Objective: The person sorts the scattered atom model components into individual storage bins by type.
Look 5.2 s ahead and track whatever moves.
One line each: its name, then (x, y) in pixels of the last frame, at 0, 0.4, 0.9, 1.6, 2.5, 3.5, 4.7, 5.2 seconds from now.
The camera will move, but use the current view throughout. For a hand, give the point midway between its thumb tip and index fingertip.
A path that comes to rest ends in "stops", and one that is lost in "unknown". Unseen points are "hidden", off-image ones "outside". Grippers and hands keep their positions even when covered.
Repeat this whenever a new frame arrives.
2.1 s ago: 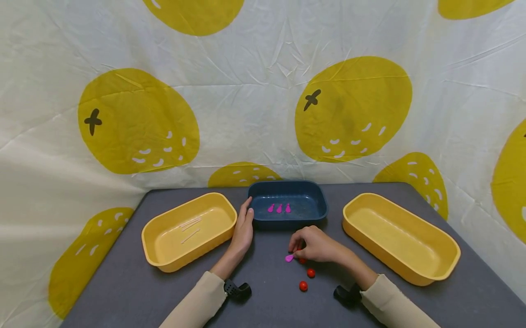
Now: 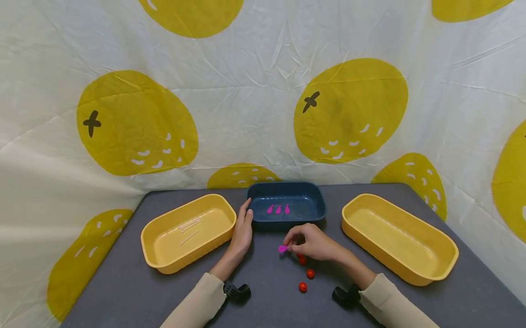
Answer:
pink teardrop-shaped orbital piece: (283, 249) (285, 248) (286, 246) (287, 241) (293, 212) (293, 204) (295, 209) (294, 209)
right hand: (292, 249) (294, 248) (297, 247) (298, 240) (300, 207) (301, 199) (299, 204) (299, 205)

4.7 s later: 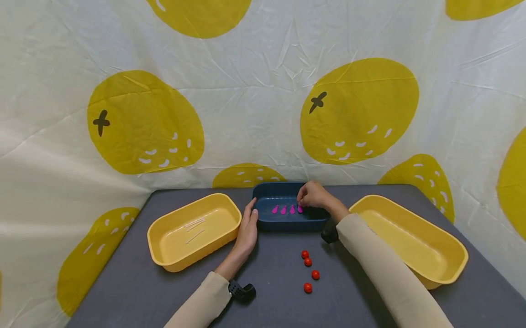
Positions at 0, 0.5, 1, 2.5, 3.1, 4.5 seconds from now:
left hand: (260, 204) (260, 204) (260, 204) (260, 204) (262, 204) (276, 196)
right hand: (305, 204) (304, 206) (304, 207) (352, 214) (401, 221) (435, 226)

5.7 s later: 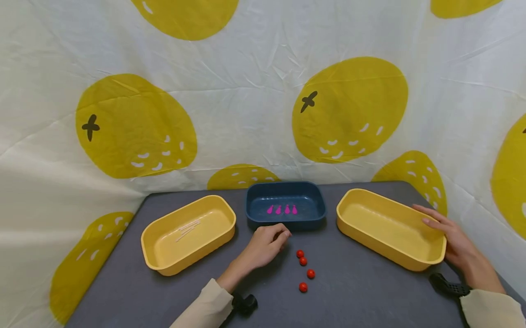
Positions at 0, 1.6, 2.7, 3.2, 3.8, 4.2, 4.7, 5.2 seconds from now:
red atom ball: (300, 253) (302, 253) (300, 252) (299, 243) (321, 224) (344, 204) (374, 197) (393, 206)
left hand: (295, 236) (310, 255) (307, 254) (306, 246) (329, 226) (350, 206) (381, 199) (401, 209)

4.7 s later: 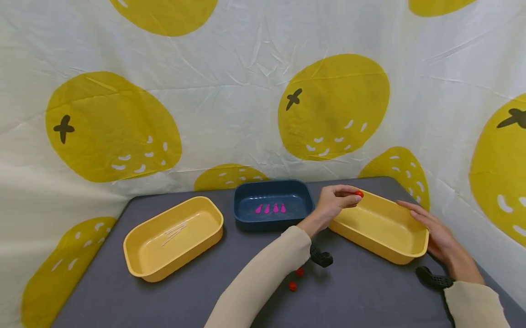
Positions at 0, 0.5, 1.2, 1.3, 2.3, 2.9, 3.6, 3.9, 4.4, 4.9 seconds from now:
red atom ball: (359, 195) (378, 202) (376, 206) (376, 208) (378, 218) (406, 236) stops
left hand: (368, 195) (386, 204) (383, 213) (382, 215) (380, 221) (380, 208) (360, 209) (335, 218) (300, 246) (298, 256)

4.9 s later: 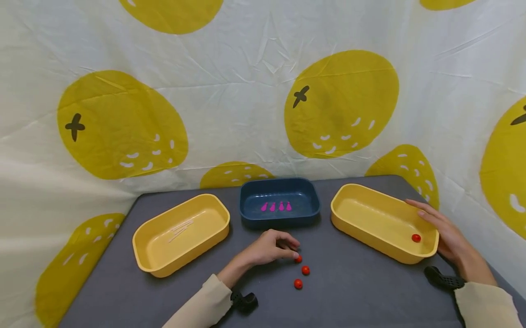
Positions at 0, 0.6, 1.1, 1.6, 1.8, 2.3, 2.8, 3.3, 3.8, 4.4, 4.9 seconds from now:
red atom ball: (298, 259) (299, 260) (298, 259) (299, 259) (298, 259) (299, 254) (300, 247) (302, 238) (314, 229) (334, 215) (349, 211)
left hand: (305, 254) (305, 262) (304, 261) (305, 261) (305, 261) (305, 257) (307, 249) (309, 241) (321, 231) (341, 217) (357, 211)

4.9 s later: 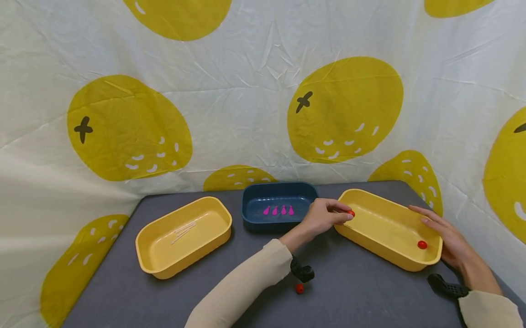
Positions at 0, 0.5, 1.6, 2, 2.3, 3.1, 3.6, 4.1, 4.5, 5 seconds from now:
red atom ball: (351, 214) (366, 209) (378, 214) (381, 219) (384, 225) (380, 228) (379, 228) (386, 221) stops
left hand: (359, 215) (373, 211) (385, 217) (389, 222) (391, 227) (387, 231) (388, 230) (391, 220) (392, 216) (377, 212)

